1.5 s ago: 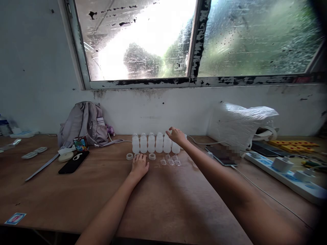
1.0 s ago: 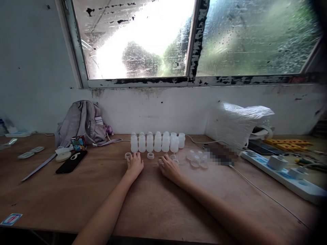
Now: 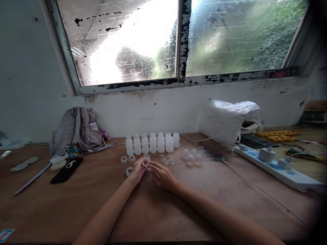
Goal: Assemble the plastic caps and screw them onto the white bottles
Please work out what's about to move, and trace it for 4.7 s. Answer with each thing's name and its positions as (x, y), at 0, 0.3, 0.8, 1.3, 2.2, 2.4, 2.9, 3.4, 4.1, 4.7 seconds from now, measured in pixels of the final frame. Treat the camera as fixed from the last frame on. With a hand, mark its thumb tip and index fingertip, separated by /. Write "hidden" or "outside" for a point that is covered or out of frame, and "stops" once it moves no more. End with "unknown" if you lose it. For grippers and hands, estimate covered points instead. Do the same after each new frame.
white plastic screw ring: (146, 162) (147, 163) (147, 165) (150, 163) (153, 165) stops
left hand: (144, 157)/(147, 157) (145, 158)/(148, 158) (146, 157)/(149, 158) (149, 158)/(152, 159) (153, 165)/(154, 160) (153, 163)/(155, 161) (154, 165)/(154, 166) (154, 165)/(153, 165) (153, 167)/(154, 162) (153, 167)/(154, 161)
right hand: (153, 172)/(146, 165) (154, 173)/(148, 161) (154, 174)/(148, 162) (155, 168)/(150, 159) (157, 165)/(153, 160) (157, 165)/(153, 160) (155, 164)/(153, 168) (155, 165)/(153, 165) (157, 166)/(155, 164) (157, 166)/(154, 163)

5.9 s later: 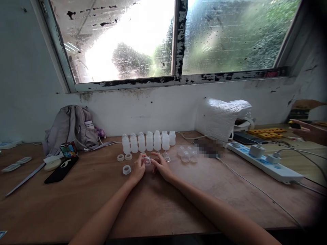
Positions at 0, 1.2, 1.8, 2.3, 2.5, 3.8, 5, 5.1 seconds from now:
white plastic screw ring: (148, 161) (146, 165) (147, 165) (147, 160) (145, 157) (151, 159) (156, 158) (156, 158)
clear silicone nipple: (148, 161) (147, 165) (147, 164) (147, 158) (146, 155) (151, 155) (156, 154) (156, 154)
white plastic bottle: (166, 143) (166, 143) (165, 143) (165, 145) (157, 160) (152, 169) (154, 175) (153, 175)
left hand: (146, 159)/(147, 158) (150, 165)/(151, 164) (149, 166)/(149, 162) (145, 158)/(145, 157) (143, 155)/(143, 154) (153, 162)/(149, 150) (158, 171)/(158, 173) (158, 170)/(158, 173)
right hand: (151, 160)/(151, 155) (151, 162)/(152, 163) (166, 143)/(167, 135) (165, 142)/(169, 135) (158, 154)/(162, 145) (151, 172)/(147, 159) (161, 155)/(155, 153) (161, 155)/(156, 154)

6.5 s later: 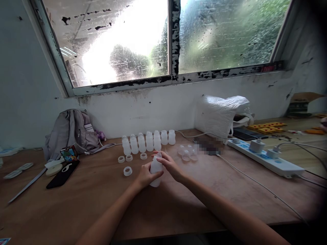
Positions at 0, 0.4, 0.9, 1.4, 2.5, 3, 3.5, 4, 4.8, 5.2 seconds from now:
white plastic screw ring: (158, 158) (161, 161) (164, 160) (161, 159) (160, 157) (160, 160) (164, 166) (163, 167) (140, 141) (114, 140)
clear silicone nipple: (159, 154) (163, 158) (165, 156) (164, 156) (164, 155) (164, 159) (168, 164) (166, 166) (140, 137) (113, 136)
white plastic bottle: (156, 174) (157, 178) (162, 180) (155, 165) (152, 163) (151, 166) (156, 171) (155, 172) (136, 151) (116, 148)
clear plastic dome cap: (185, 157) (185, 157) (185, 157) hidden (165, 155) (164, 158) (167, 164) (166, 167) (140, 137) (113, 137)
left hand: (163, 173)/(160, 166) (162, 176)/(163, 174) (167, 173)/(171, 174) (162, 170)/(156, 163) (154, 166)/(152, 157) (155, 168)/(153, 159) (161, 174)/(159, 165) (161, 175)/(158, 165) (141, 153)/(134, 147) (118, 147)/(114, 145)
right hand: (157, 158)/(154, 154) (157, 163)/(151, 157) (158, 158)/(154, 157) (171, 144)/(168, 145) (166, 152)/(163, 152) (164, 154)/(166, 158) (167, 156)/(172, 163) (166, 158)/(170, 165) (161, 158)/(159, 152) (160, 160)/(159, 157)

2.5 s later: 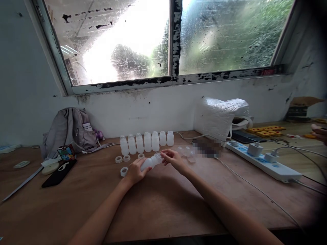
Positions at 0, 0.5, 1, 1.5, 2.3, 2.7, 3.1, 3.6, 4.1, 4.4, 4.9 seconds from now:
white plastic screw ring: (156, 159) (156, 163) (160, 168) (158, 170) (136, 142) (111, 140) (113, 142) stops
clear silicone nipple: (160, 157) (160, 161) (163, 167) (162, 169) (136, 138) (110, 136) (112, 138) stops
white plastic bottle: (148, 165) (147, 168) (152, 174) (151, 175) (133, 152) (113, 149) stops
clear plastic dome cap: (161, 157) (160, 160) (164, 167) (162, 169) (137, 139) (110, 137) (112, 139) stops
white plastic screw ring: (124, 171) (124, 171) (124, 171) (124, 171) (124, 171) (124, 171) (124, 171) (124, 171) (134, 166) (148, 165) (149, 170)
clear silicone nipple: hidden hidden hidden hidden hidden hidden hidden (158, 161) (155, 164) (152, 169) (151, 170)
left hand: (150, 168)/(148, 158) (151, 170)/(150, 161) (157, 176)/(156, 167) (157, 178)/(155, 167) (137, 154)/(131, 148) (115, 148)/(111, 145) (118, 148)/(116, 146) (127, 162)/(127, 158) (137, 168)/(136, 160) (150, 168)/(150, 161) (153, 175)/(153, 165)
right hand: (162, 155)/(160, 154) (161, 156)/(163, 160) (164, 158)/(168, 166) (163, 160)/(166, 167) (157, 160)/(156, 155) (156, 162)/(155, 159) (155, 163)/(154, 163) (167, 158)/(166, 157) (155, 165)/(156, 162) (153, 175)/(151, 170) (158, 168)/(153, 162)

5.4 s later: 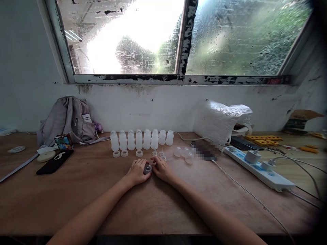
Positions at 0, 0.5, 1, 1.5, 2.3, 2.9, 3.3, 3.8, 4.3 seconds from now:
left hand: (151, 172)/(150, 166) (147, 163)/(147, 165) (149, 164)/(148, 160) (148, 166)/(149, 160) (148, 165)/(149, 161) (148, 161)/(150, 161) (149, 164)/(149, 163) (146, 165)/(147, 161) (145, 163)/(149, 160)
right hand: (155, 167)/(151, 160) (153, 171)/(148, 165) (150, 163)/(151, 165) (152, 165)/(150, 162) (151, 165)/(150, 163) (151, 161)/(151, 164) stops

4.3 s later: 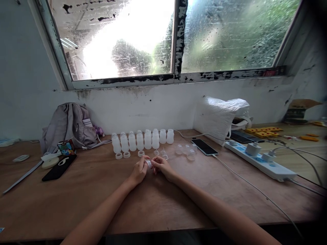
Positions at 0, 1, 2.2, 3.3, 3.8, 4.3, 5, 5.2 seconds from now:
white plastic screw ring: (149, 164) (147, 166) (148, 167) (149, 159) (151, 160) (156, 156) stops
clear silicone nipple: (150, 164) (149, 165) (149, 165) (149, 156) (151, 157) (159, 151) (161, 155) (161, 157)
white plastic bottle: (170, 137) (170, 137) (169, 137) (150, 171) (151, 171) (151, 171) (149, 165) (147, 163)
left hand: (147, 163)/(151, 160) (150, 169)/(151, 162) (148, 165)/(148, 162) (149, 162)/(150, 155) (157, 171)/(149, 153) (156, 168)/(156, 161) (151, 162)/(150, 157) (147, 158)/(146, 155)
right hand: (152, 161)/(153, 162) (152, 161)/(155, 165) (170, 136)/(172, 132) (152, 168)/(151, 155) (156, 164)/(153, 158) (161, 157)/(158, 153) (164, 155)/(162, 152) (163, 157)/(161, 155)

